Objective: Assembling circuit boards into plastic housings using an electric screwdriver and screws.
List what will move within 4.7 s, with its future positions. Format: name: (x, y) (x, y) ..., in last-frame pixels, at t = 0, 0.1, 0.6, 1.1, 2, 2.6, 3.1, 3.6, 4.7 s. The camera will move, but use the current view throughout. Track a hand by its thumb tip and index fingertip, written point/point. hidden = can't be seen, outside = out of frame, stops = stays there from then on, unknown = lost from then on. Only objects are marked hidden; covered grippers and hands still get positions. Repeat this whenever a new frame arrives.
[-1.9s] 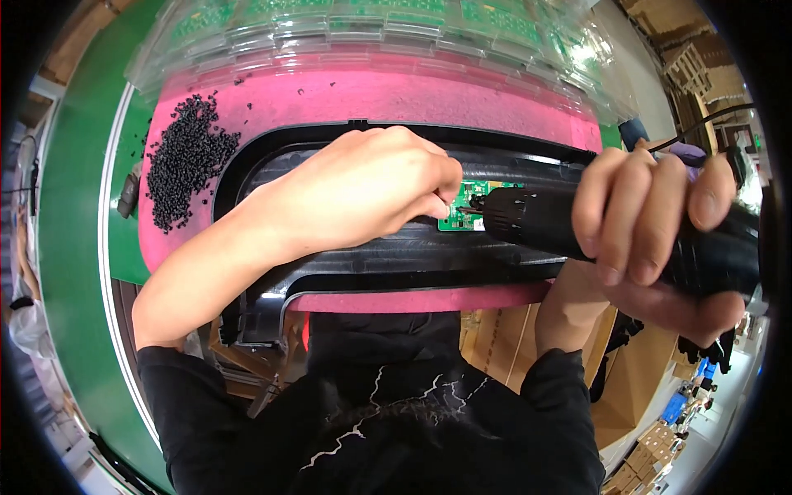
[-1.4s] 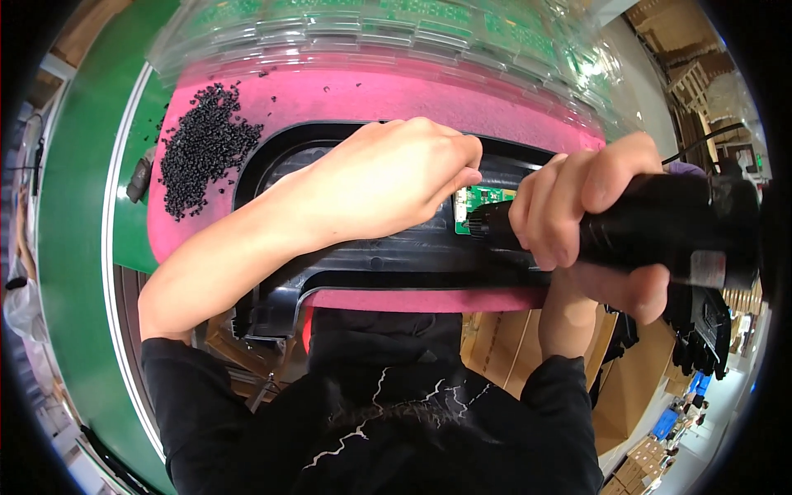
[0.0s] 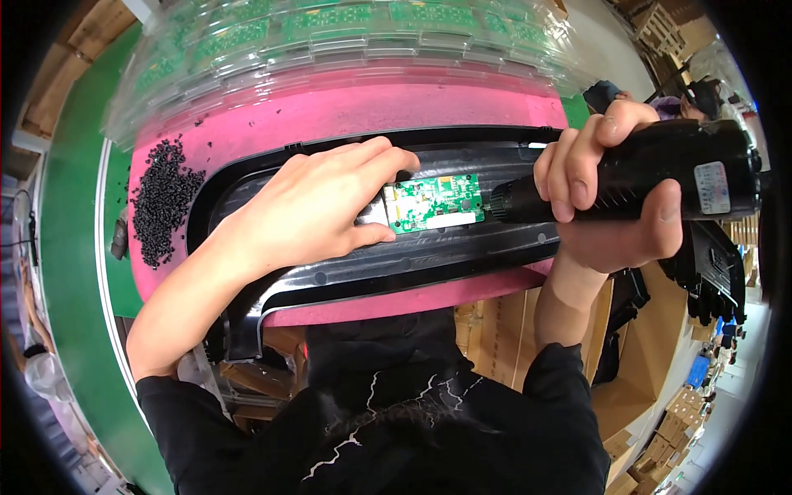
black electric screwdriver: (619, 179) (621, 186) (613, 184) (579, 137) (551, 107) stops
black plastic housing: (402, 235) (402, 235) (402, 235) (383, 215) hidden (61, 380) (83, 414) stops
green circuit board: (436, 203) (436, 203) (436, 203) (442, 206) hidden (63, 402) (83, 418) stops
black plastic housing: hidden hidden hidden hidden (702, 244) (699, 210) (686, 153) (439, 228) (404, 241)
left hand: (382, 231)/(407, 165) (382, 234)/(409, 169) (385, 231)/(411, 170) (285, 165)/(282, 137) (90, 389)/(73, 367) (69, 398)/(71, 374) (170, 380)/(140, 284) (278, 304)/(248, 325) (237, 262)/(137, 201)
right hand: (690, 195)/(600, 114) (690, 202)/(608, 123) (667, 210)/(587, 134) (616, 78)/(597, 76) (723, 278)/(733, 261) unknown

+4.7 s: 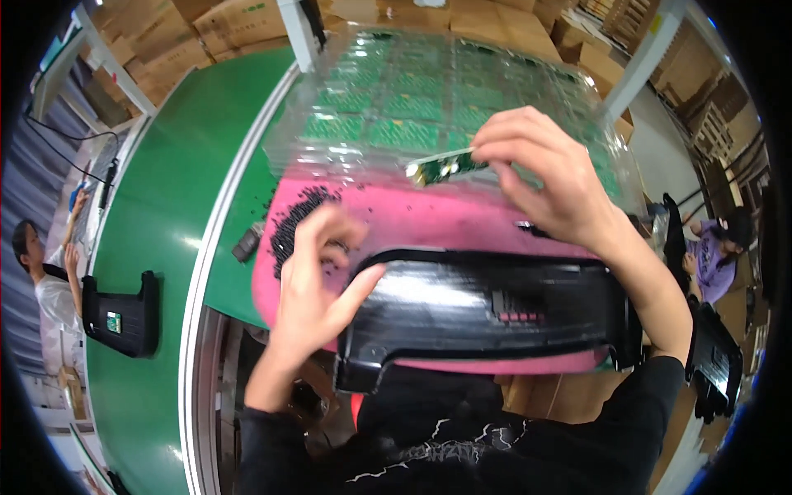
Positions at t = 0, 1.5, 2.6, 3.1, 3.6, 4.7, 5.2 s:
black electric screwdriver: (538, 230) (538, 230) (561, 215) (562, 188) (588, 257) (583, 237) (573, 233)
green circuit board: (448, 166) (498, 295) (495, 285) stops
left hand: (380, 269)/(339, 207) (459, 311)/(476, 273) (359, 198)/(352, 194) (392, 186)/(392, 185) (484, 259)/(480, 247) (475, 276)/(472, 266) (466, 285)/(466, 276)
right hand: (501, 168)/(489, 154) (524, 319)/(530, 277) (611, 221)/(618, 203) (598, 161)/(583, 149) (696, 274)/(653, 211) (645, 236)/(591, 206) (623, 229)/(583, 208)

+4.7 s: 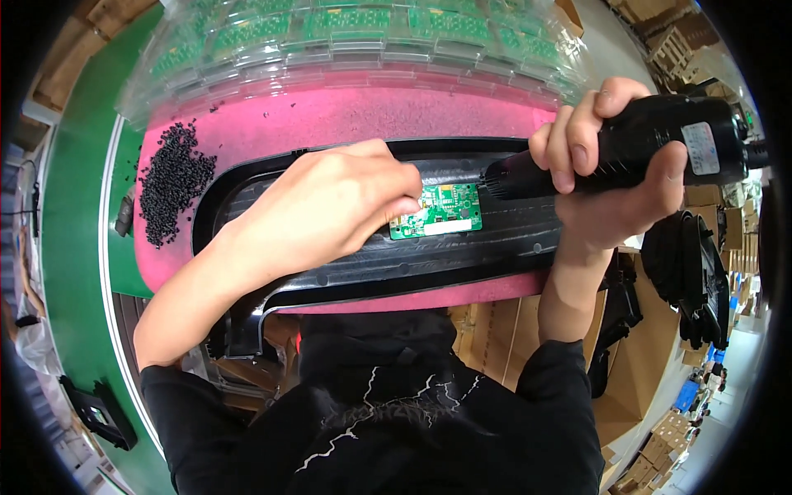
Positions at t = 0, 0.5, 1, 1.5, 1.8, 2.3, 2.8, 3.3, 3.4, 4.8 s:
black electric screwdriver: (613, 151) (602, 147) (598, 135) (630, 237) (619, 240) (610, 239) (593, 175) (568, 129) (569, 128) (595, 193)
left hand: (405, 210)/(399, 195) (396, 222)/(394, 209) (395, 221)/(389, 208) (406, 213)/(408, 189) (406, 214)/(409, 189) (407, 219)/(414, 195) (384, 176)/(384, 162) (373, 171)/(376, 159) (369, 169)/(373, 157) (411, 208)/(406, 193)
right hand: (701, 162)/(595, 90) (661, 138)/(579, 93) (648, 137)/(542, 84) unknown

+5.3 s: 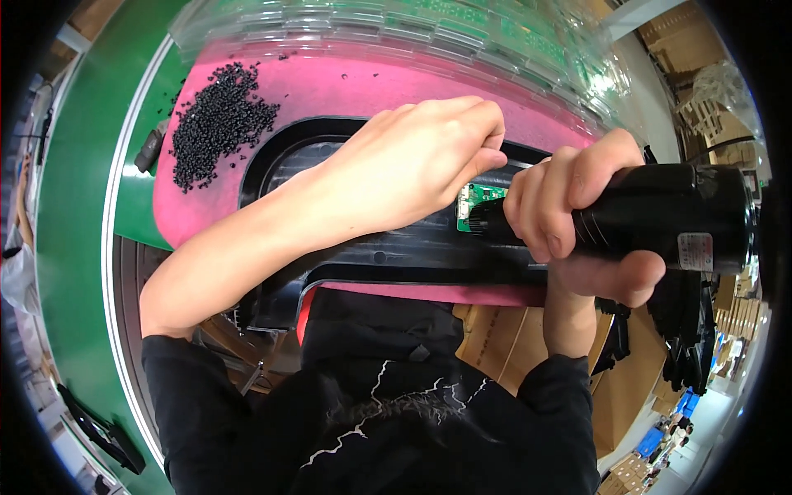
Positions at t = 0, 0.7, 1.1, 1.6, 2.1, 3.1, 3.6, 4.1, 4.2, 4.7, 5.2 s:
black electric screwdriver: (613, 217) (633, 240) (653, 248) (652, 219) (641, 183) (586, 137) stops
black plastic housing: (421, 233) (421, 233) (421, 233) (421, 233) (421, 233) (32, 222) (42, 250) (53, 284) stops
green circuit board: (483, 205) (483, 205) (483, 205) (483, 205) (483, 205) hidden (33, 267) (49, 290) stops
black plastic housing: hidden hidden hidden hidden hidden (690, 318) (727, 288) (535, 255) (500, 244) (473, 235) (445, 233)
left hand: (488, 156)/(479, 141) (483, 214)/(477, 189) (479, 240)/(504, 174) (441, 230)/(472, 177) (353, 109)/(369, 70) (61, 320)/(52, 289) (46, 288)/(51, 274) (473, 151)/(474, 68) (441, 169)/(443, 118) (408, 158)/(422, 122) (391, 147)/(405, 125)
right hand: (677, 305)/(580, 163) (724, 337)/(700, 216) (732, 339)/(706, 217) (721, 261)/(650, 172) (700, 174)/(654, 145) (690, 354)/(702, 343) (715, 341)/(724, 338) (590, 332)/(589, 322) (555, 320)/(549, 307) outside outside

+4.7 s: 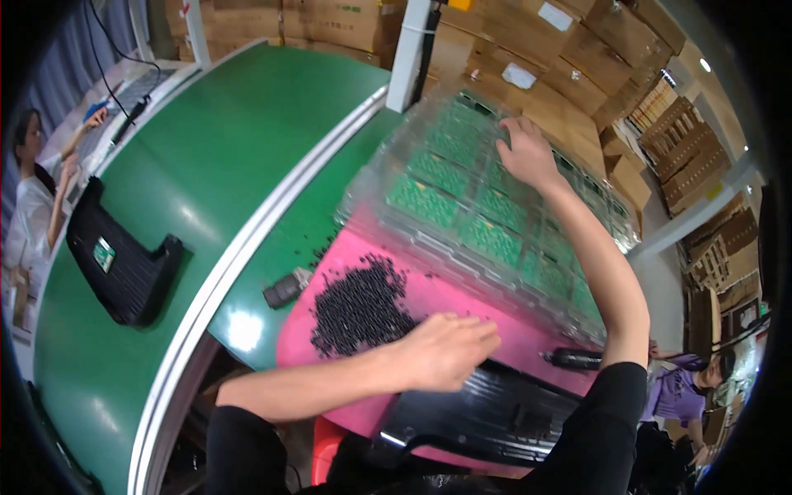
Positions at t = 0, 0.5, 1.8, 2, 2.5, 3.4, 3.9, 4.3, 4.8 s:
black electric screwdriver: (582, 359) (582, 359) (582, 359) (582, 359) (582, 359) (583, 344) (606, 393) (592, 415) (593, 431)
black plastic housing: (489, 415) (473, 411) (472, 404) stops
green circuit board: (476, 105) (475, 92) (511, 414) (509, 410) (512, 412) (501, 392) stops
left hand: (466, 362)/(483, 343) (460, 356)/(473, 345) (473, 417)/(497, 390) (470, 416)/(495, 388) (480, 417)/(498, 383) (496, 382)/(495, 363) (510, 374)/(527, 355) (499, 384)/(502, 382) (496, 393)/(506, 384)
right hand: (500, 143)/(502, 126) (499, 115)/(498, 100) (518, 433)/(537, 403) (516, 432)/(534, 399) (546, 425)/(577, 391) (580, 329)/(638, 310) (664, 386)/(631, 361) (647, 430)/(611, 399) (636, 477)/(634, 434)

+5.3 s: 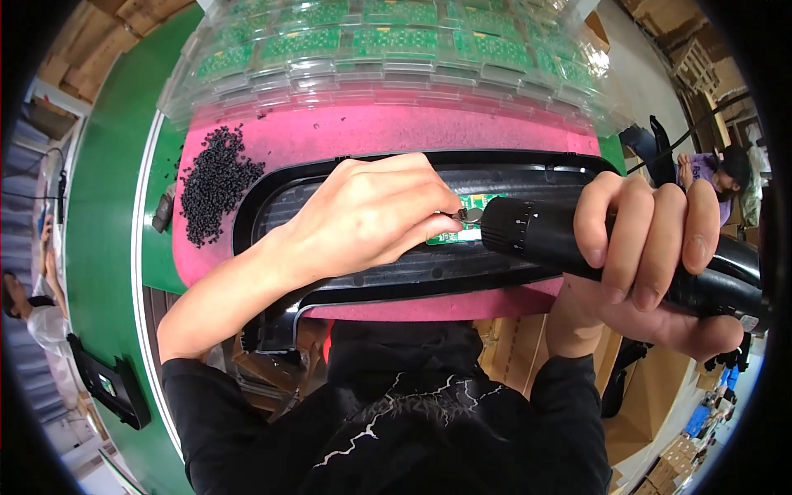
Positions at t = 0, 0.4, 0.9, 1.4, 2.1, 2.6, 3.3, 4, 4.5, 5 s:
black electric screwdriver: (619, 250) (616, 241) (631, 186) (608, 151) (589, 207) (561, 189) (520, 105) (605, 215) (564, 221) (534, 229)
left hand: (444, 227)/(446, 204) (440, 220)/(444, 199) (432, 228)/(432, 213) (416, 227)/(423, 215) (439, 224)/(438, 207) (426, 177)/(425, 169) (422, 170)/(409, 164) (455, 208)/(458, 200) (443, 159)/(429, 158) (430, 203)/(425, 187)
right hand: (721, 362)/(701, 253) (718, 363)/(697, 245) (714, 247)/(619, 154) (638, 151)/(567, 123) (726, 254)/(667, 184) (703, 254)/(608, 155) (476, 117)/(441, 109) (736, 268)/(665, 176) (643, 264)/(531, 176) (592, 286)/(502, 172)

